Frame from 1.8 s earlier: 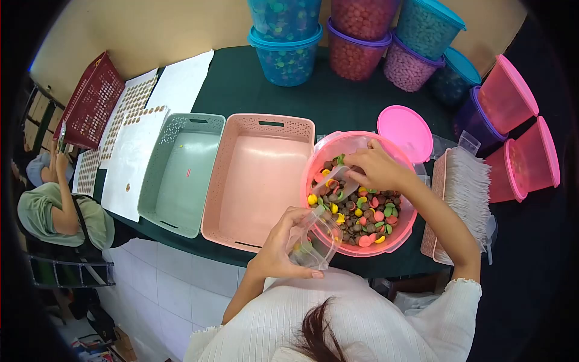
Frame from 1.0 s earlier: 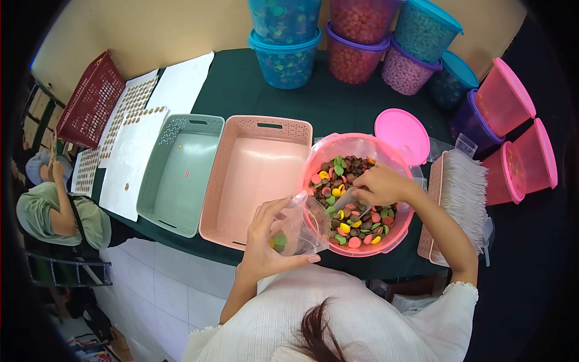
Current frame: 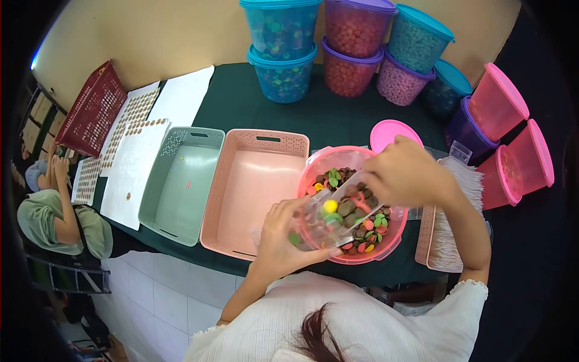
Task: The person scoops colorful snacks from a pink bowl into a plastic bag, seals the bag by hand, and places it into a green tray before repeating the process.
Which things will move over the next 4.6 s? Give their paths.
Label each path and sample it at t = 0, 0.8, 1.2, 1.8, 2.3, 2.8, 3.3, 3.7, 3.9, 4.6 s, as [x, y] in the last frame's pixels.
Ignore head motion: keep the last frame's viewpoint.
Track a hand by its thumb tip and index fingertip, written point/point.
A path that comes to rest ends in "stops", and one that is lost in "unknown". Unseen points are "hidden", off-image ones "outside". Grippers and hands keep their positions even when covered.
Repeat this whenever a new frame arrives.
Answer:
translucent plastic scoop: [348, 201] [360, 168] [361, 187] [343, 215] [364, 197] [377, 189] [348, 197] stops
clear plastic zip bag: [309, 226] [260, 237] [267, 240] [279, 239] [303, 224] [304, 222] [309, 227] [302, 244] [282, 249] [231, 250]
left hand: [333, 250]/[310, 200] [214, 223]/[269, 199] [219, 221]/[270, 201] [259, 245]/[283, 208] [325, 249]/[302, 195] [326, 248]/[303, 193] [325, 251]/[280, 199] [289, 248]/[280, 210] [262, 251]/[255, 227] [187, 240]/[190, 237]
right hand: [369, 187]/[379, 185] [381, 182]/[379, 174] [382, 195]/[377, 184] [359, 218]/[361, 208] [392, 186]/[395, 184] [403, 183]/[403, 177] [326, 237]/[327, 230] [313, 240]/[305, 210] [284, 236]/[268, 227] [201, 232]/[200, 232]

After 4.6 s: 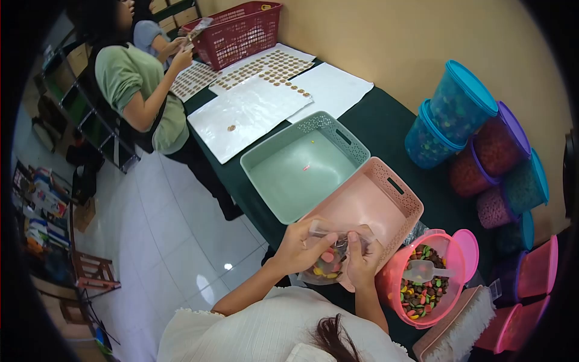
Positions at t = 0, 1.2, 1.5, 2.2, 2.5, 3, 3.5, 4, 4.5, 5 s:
clear plastic zip bag: [329, 255] [284, 192] [283, 181] [315, 164] [315, 164] hidden hidden hidden hidden hidden
clear plastic zip bag: hidden hidden hidden hidden hidden hidden hidden [496, 325] [455, 361] [430, 360]
left hand: [331, 233]/[333, 231] [277, 153]/[284, 159] [290, 140]/[294, 150] [317, 196]/[334, 187] [358, 286]/[371, 279] [411, 339]/[412, 328] outside/[471, 348] outside/[464, 352] [446, 355]/[453, 350] [404, 361]/[409, 359]
right hand: [349, 235]/[345, 233] [294, 164]/[298, 167] [303, 161]/[301, 159] [353, 319]/[365, 314] outside [452, 349]/[458, 347] [459, 340]/[466, 339] [499, 329]/[496, 330] [461, 356]/[459, 354] [443, 357]/[448, 348]

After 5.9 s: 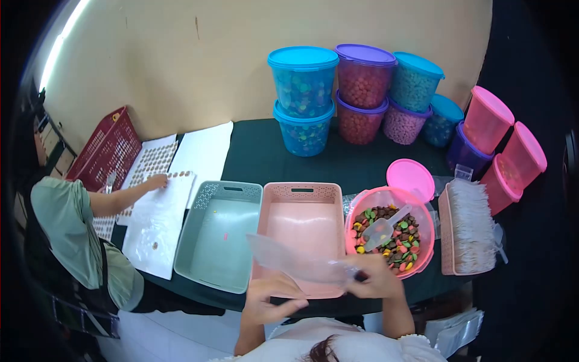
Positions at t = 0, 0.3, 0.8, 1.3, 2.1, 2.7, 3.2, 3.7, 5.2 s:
translucent plastic scoop: [383, 230] [383, 230] [383, 230] [383, 230] [383, 230] [383, 230] [379, 235] [378, 203] [382, 233]
clear plastic zip bag: [301, 262] [346, 251] [352, 249] [346, 258] [311, 277] [316, 278] [323, 279] [348, 285] [360, 285]
left hand: [310, 308]/[306, 301] [299, 247]/[288, 219] [310, 243]/[303, 231] [299, 251]/[297, 258] [339, 298]/[333, 248] [332, 295]/[311, 261] [334, 304]/[316, 255] [360, 311]/[359, 261] [384, 306]/[341, 249]
right hand: [345, 280]/[333, 264] [378, 272]/[380, 259] [382, 270]/[379, 254] [387, 261]/[380, 240] [341, 272]/[336, 248] [361, 282]/[360, 279] [398, 236]/[387, 225] [393, 210]/[382, 201] [395, 232]/[395, 233]

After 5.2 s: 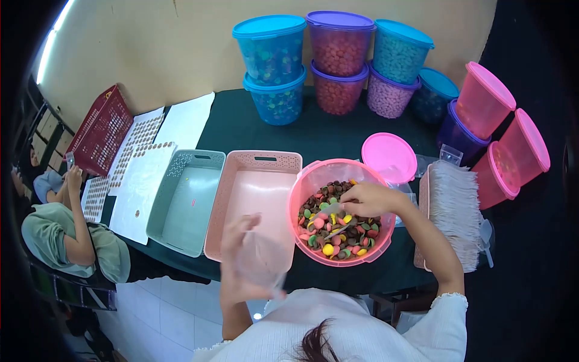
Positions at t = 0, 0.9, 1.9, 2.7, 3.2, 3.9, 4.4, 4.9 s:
translucent plastic scoop: [332, 210] [348, 175] hidden [353, 223] [337, 225] [346, 213] [350, 209] [359, 199]
clear plastic zip bag: [259, 262] [340, 195] [233, 233] [273, 249] [278, 244] [285, 235] [302, 224] [305, 228]
left hand: [289, 293]/[242, 220] [365, 217]/[333, 174] [197, 276]/[211, 185] [232, 233]/[281, 212] unknown
right hand: [344, 211]/[347, 213] [356, 162]/[367, 158] [384, 214]/[383, 204] [356, 210]/[363, 213] [341, 210]/[346, 211] [354, 192]/[360, 198] [367, 183]/[372, 185] [378, 178]/[384, 182]

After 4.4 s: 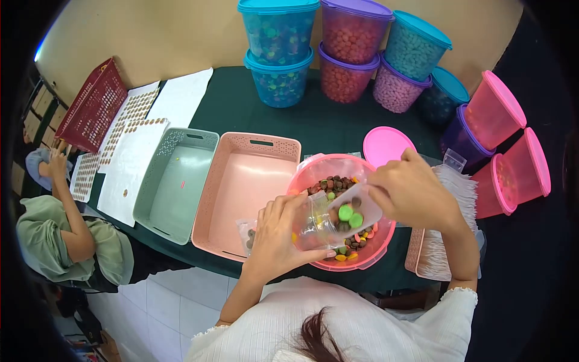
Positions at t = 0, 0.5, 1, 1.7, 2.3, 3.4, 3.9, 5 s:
translucent plastic scoop: [350, 211] [361, 202] [351, 211] stops
clear plastic zip bag: [299, 226] [302, 230] [307, 223] [318, 250] [321, 259] [316, 267] [307, 272] [186, 198]
left hand: [327, 252]/[307, 197] [323, 260]/[303, 201] [322, 246]/[288, 193] [296, 227]/[303, 216] [305, 241]/[305, 236] [306, 255]/[315, 249] [293, 264]/[298, 255] [183, 181]/[180, 176]
right hand: [376, 190]/[380, 191] [389, 187]/[394, 192] [328, 243]/[330, 231] [342, 224]/[330, 218] [337, 236]/[334, 231] [312, 253]/[321, 243] [315, 263]/[318, 257] [237, 276]/[240, 266]

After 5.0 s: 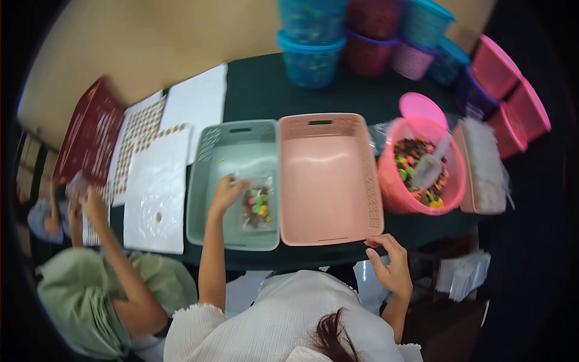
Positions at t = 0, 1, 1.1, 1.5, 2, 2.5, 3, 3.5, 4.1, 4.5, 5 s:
clear plastic zip bag: hidden hidden hidden hidden [498, 172] [477, 185] [473, 202] [480, 204] [472, 179] [466, 152] [475, 193]
left hand: [243, 180]/[233, 177] [443, 208]/[442, 208] [439, 207]/[436, 207] [447, 196]/[444, 194] [497, 179]/[481, 157] [481, 164]/[476, 153] [464, 175]/[462, 165] [486, 187]/[475, 178] [483, 180]/[458, 156] [450, 177]/[446, 167] [431, 190]/[429, 185]
right hand: [371, 250]/[371, 239] [495, 182]/[495, 173] [493, 182]/[494, 172] [496, 175]/[496, 172] [511, 161]/[508, 154] [472, 174]/[479, 154] [467, 185]/[476, 167] [475, 189]/[481, 181] [487, 171]/[488, 167] [489, 152]/[487, 154] [497, 190]/[497, 185]

